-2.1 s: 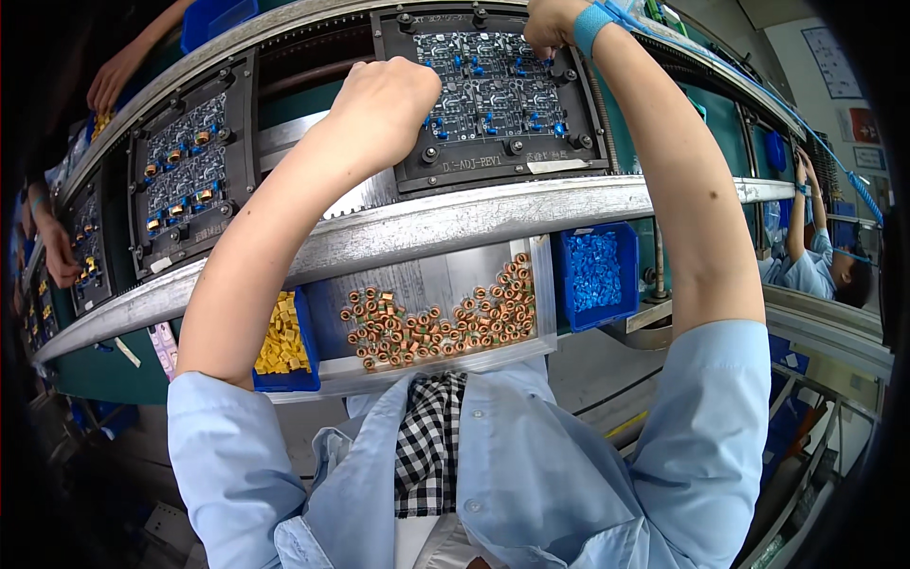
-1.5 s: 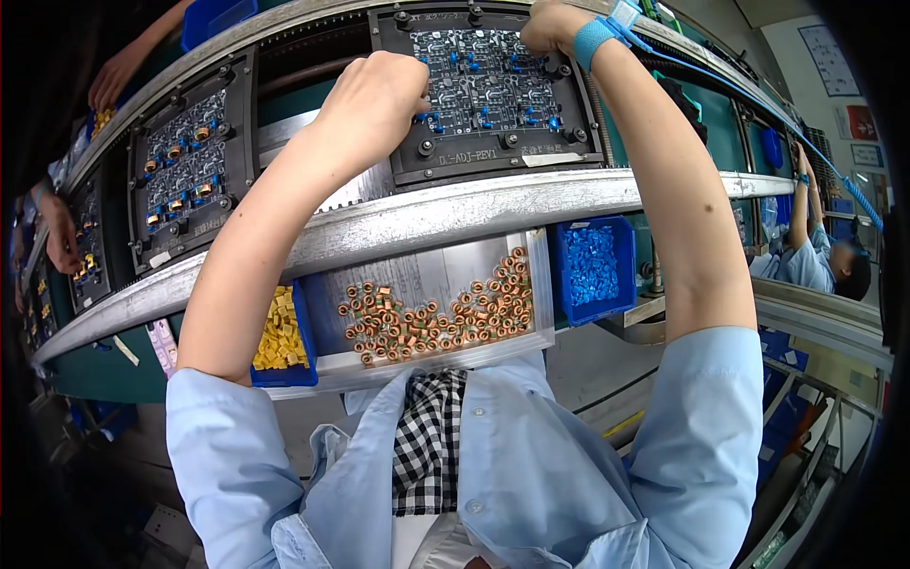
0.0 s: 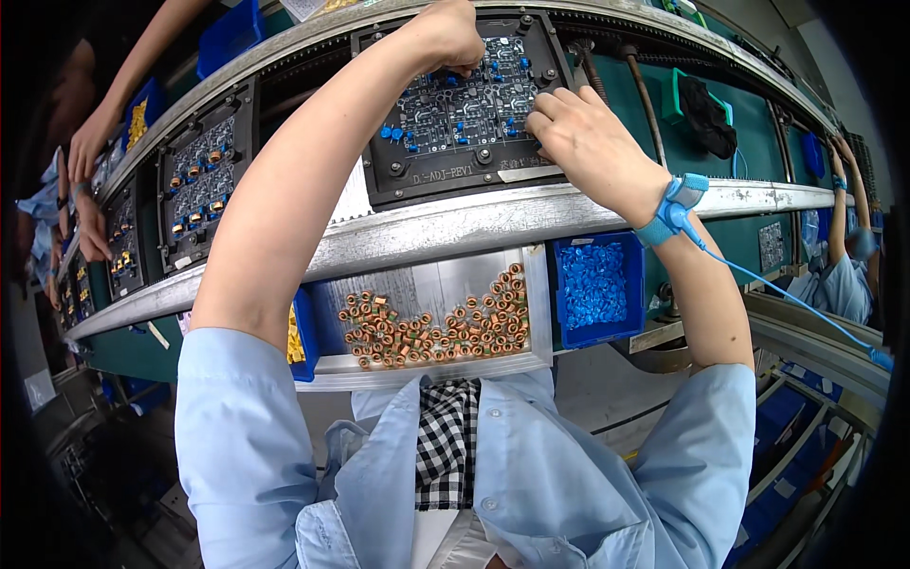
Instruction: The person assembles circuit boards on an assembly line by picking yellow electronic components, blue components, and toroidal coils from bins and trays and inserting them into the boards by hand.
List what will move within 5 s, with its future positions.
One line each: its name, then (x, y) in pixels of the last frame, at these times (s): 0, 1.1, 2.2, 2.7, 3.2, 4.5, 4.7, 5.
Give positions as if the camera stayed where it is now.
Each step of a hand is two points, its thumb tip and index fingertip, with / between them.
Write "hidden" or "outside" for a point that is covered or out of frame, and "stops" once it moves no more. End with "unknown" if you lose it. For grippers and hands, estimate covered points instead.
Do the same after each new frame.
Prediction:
left hand: (470, 64)/(465, 68) (467, 69)/(459, 69) (381, 123)/(387, 124) (384, 128)/(382, 127) (386, 103)/(391, 97) (430, 126)/(430, 124) (430, 123)/(433, 121) (435, 129)/(438, 126)
right hand: (546, 137)/(546, 135) (562, 108)/(562, 106) (553, 99)/(555, 102) (557, 93)/(556, 96) (545, 101)/(552, 93) (549, 113)/(545, 112) (548, 114)/(543, 114) (526, 111)/(525, 107)

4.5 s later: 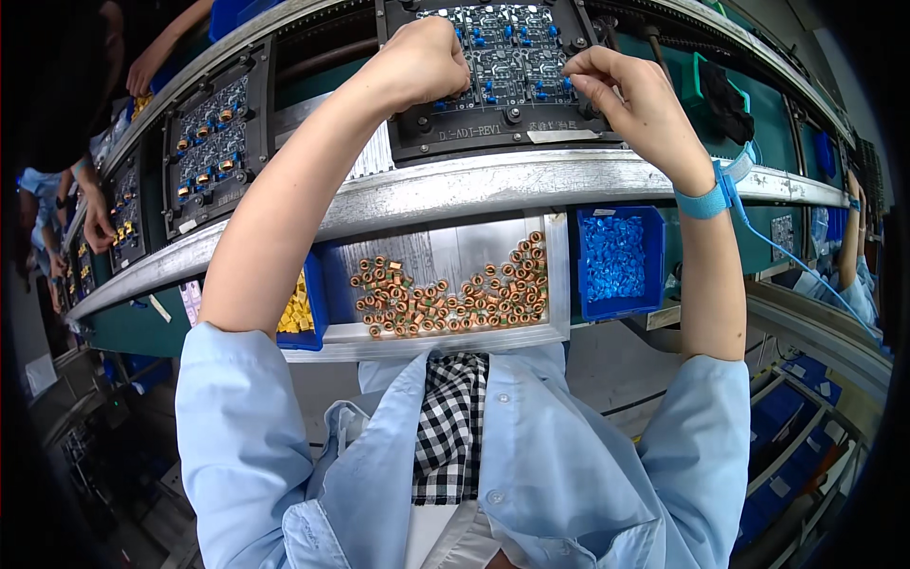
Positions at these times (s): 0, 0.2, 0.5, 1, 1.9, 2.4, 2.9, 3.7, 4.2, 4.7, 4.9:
left hand: (454, 87)/(454, 85) (455, 84)/(458, 83) (460, 89)/(463, 87) (462, 76)/(459, 75) (490, 68)/(476, 80) (476, 79)/(474, 81) (483, 284)/(477, 280) (477, 283)/(483, 271) (477, 279)/(478, 274) (468, 278)/(478, 268) (480, 273)/(477, 270)
right hand: (578, 78)/(574, 78) (576, 79)/(571, 80) (553, 77)/(551, 73) (504, 60)/(518, 57) (520, 58)/(534, 61) (524, 62)/(532, 67) (532, 55)/(541, 47) (528, 47)/(540, 50) (535, 57)/(553, 53) (534, 63)/(553, 62) (538, 67)/(561, 58)

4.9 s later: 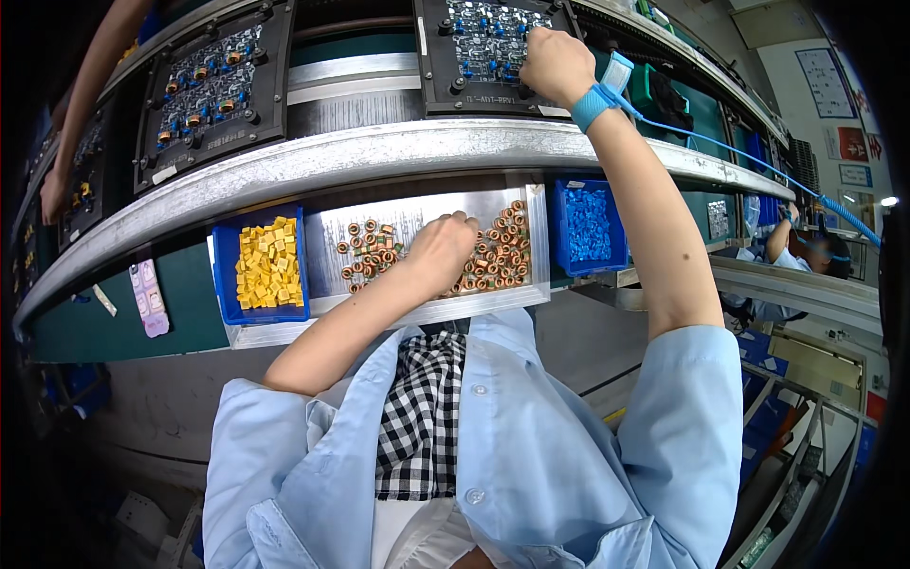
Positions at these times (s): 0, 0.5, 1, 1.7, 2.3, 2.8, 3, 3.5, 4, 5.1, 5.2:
black pallet with circuit boards: (512, 43) (487, 48) (462, 44) stops
copper toroidal coil: hidden (475, 216) (489, 97) (503, 29) (504, 32) (501, 31) (498, 29) (498, 32) (497, 29) (505, 34) (505, 31)
left hand: (459, 245)/(457, 242) (466, 226)/(473, 218) (486, 120)/(463, 70) (474, 248)/(486, 224) (464, 260)/(475, 234) (466, 255)/(482, 228) (466, 255)/(480, 229) (465, 255)/(480, 227) (465, 254)/(479, 230) (467, 172)/(474, 155) (448, 122)/(454, 108)
right hand: (525, 62)/(543, 57) (574, 77)/(578, 93) (502, 91)/(489, 74) (511, 29)/(500, 22) (510, 31)/(502, 24) (506, 29)/(502, 26) (504, 29)/(500, 26) (505, 30)/(503, 28) (503, 29)/(501, 25) (510, 41)/(509, 30) (509, 43)/(509, 28)

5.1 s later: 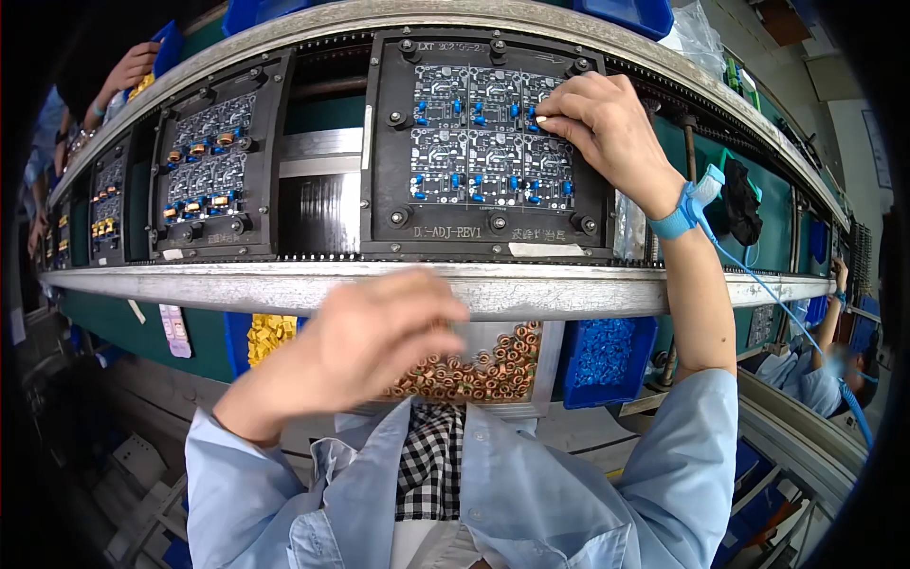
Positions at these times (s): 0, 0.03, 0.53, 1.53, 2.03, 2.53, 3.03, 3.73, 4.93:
copper toroidal coil: (416, 272) (416, 272) (421, 92) hidden hidden (434, 97) (546, 250) (537, 278) hidden
left hand: (452, 339)/(464, 319) (434, 283)/(444, 263) (409, 96)/(418, 85) (406, 95)/(416, 95) (403, 97)/(407, 93) (415, 107)/(425, 99) (532, 262)/(542, 225) (525, 288)/(529, 250) (406, 97)/(445, 73)
right hand: (548, 129)/(549, 113) (545, 135)/(547, 114) (501, 349)/(501, 346) (501, 346)/(499, 340) (501, 349)/(499, 342) (498, 349)/(498, 342) (560, 272)/(549, 254) (558, 293)/(544, 276) (485, 356)/(485, 350)

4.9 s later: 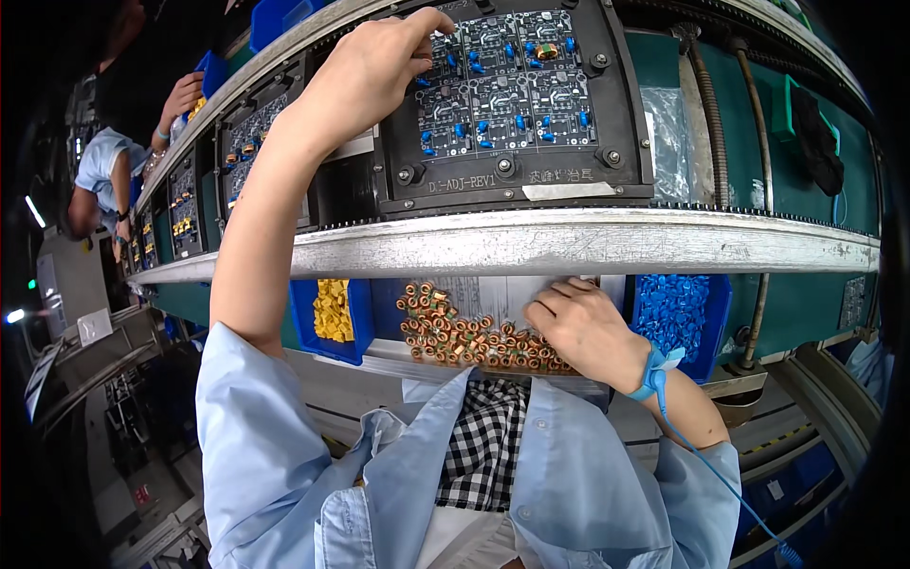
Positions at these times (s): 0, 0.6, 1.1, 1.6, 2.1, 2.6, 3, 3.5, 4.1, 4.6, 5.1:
copper toroidal coil: hidden (473, 72) (552, 175) (550, 182) (420, 50) hidden hidden hidden hidden hidden hidden
left hand: (420, 62)/(450, 31) (469, 86)/(484, 36) (545, 192)/(547, 116) (544, 197)/(536, 127) (411, 57)/(410, 23) (421, 62)/(444, 27) (428, 63)/(452, 33) (423, 67)/(438, 37) (432, 62)/(447, 35) unknown
right hand: (542, 321)/(541, 315) (544, 314)/(537, 295) (597, 202)/(559, 187) (599, 209)/(564, 198) (548, 309)/(539, 284) (551, 342)/(552, 337) (547, 335)/(547, 324) (554, 334)/(553, 328) (536, 334)/(536, 326) stops

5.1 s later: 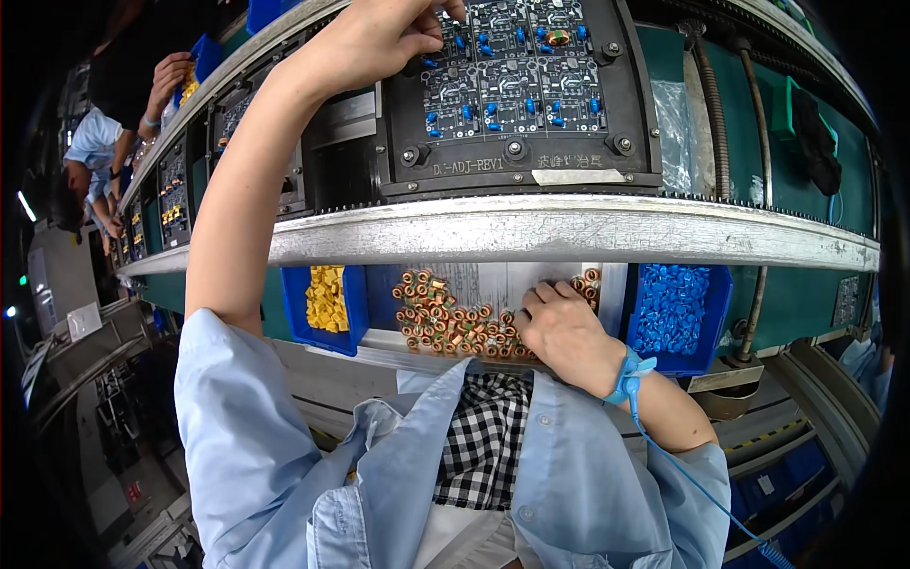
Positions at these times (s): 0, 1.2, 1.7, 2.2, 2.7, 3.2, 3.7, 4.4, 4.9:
left hand: (436, 40)/(457, 18) (441, 52)/(450, 41) (441, 49)/(451, 38) (442, 50)/(450, 41) (445, 48)/(450, 37) (437, 57)/(443, 47) (514, 330)/(523, 320) (540, 317)/(545, 309) (540, 316)/(543, 308)
right hand: (532, 327)/(533, 323) (531, 323)/(534, 320) (528, 322)/(531, 319) (528, 323)/(530, 319) (528, 323)/(529, 319) (525, 327)/(529, 321) (532, 25)/(516, 7) (516, 32)/(508, 21) (515, 30)/(506, 18)

